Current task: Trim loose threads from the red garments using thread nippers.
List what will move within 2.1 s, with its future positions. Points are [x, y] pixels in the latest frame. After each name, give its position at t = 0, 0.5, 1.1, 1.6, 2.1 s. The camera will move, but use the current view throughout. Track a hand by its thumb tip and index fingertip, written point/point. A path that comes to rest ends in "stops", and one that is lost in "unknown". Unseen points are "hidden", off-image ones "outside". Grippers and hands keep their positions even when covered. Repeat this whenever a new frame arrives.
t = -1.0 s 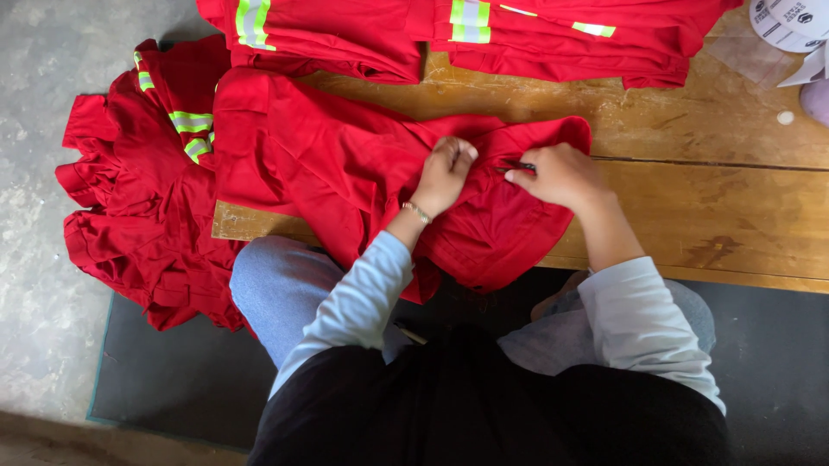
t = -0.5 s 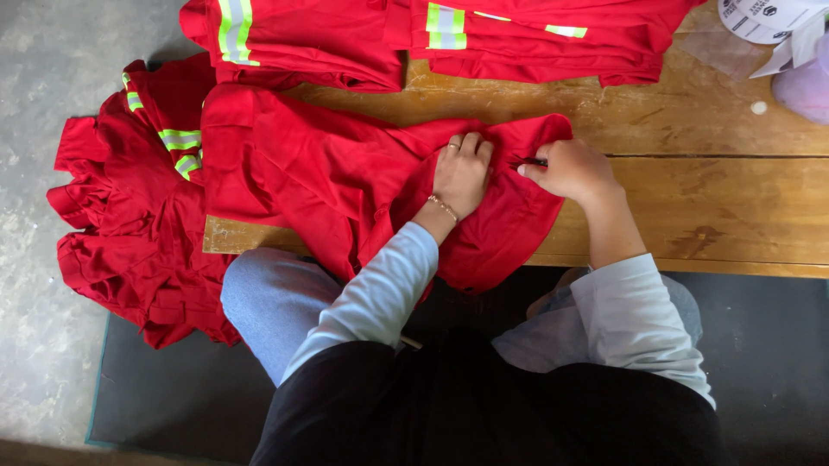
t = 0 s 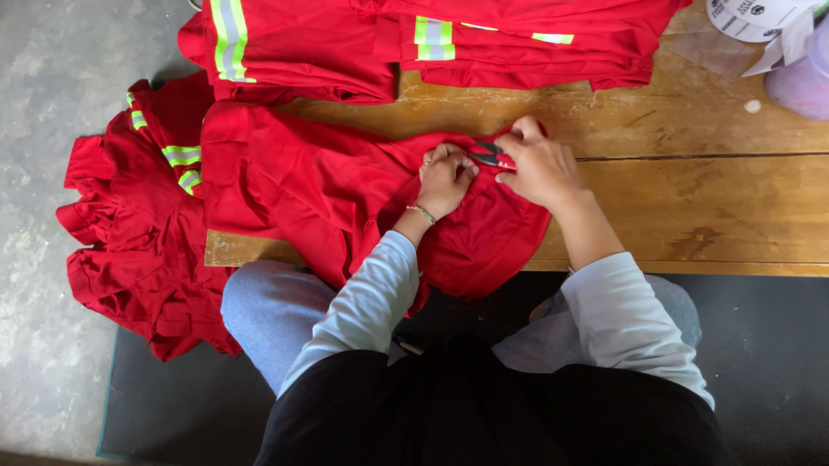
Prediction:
black thread nippers: [491, 154] [488, 167] [488, 156] [492, 147] [497, 185]
left hand: [475, 170]/[473, 169] [459, 176]/[462, 175] [479, 180]/[474, 187] [470, 183]/[463, 182] [467, 171]/[462, 172]
right hand: [501, 180]/[500, 150] [491, 174]/[492, 168] [493, 169]/[498, 168] [480, 163]/[490, 139] [495, 194]/[501, 190]

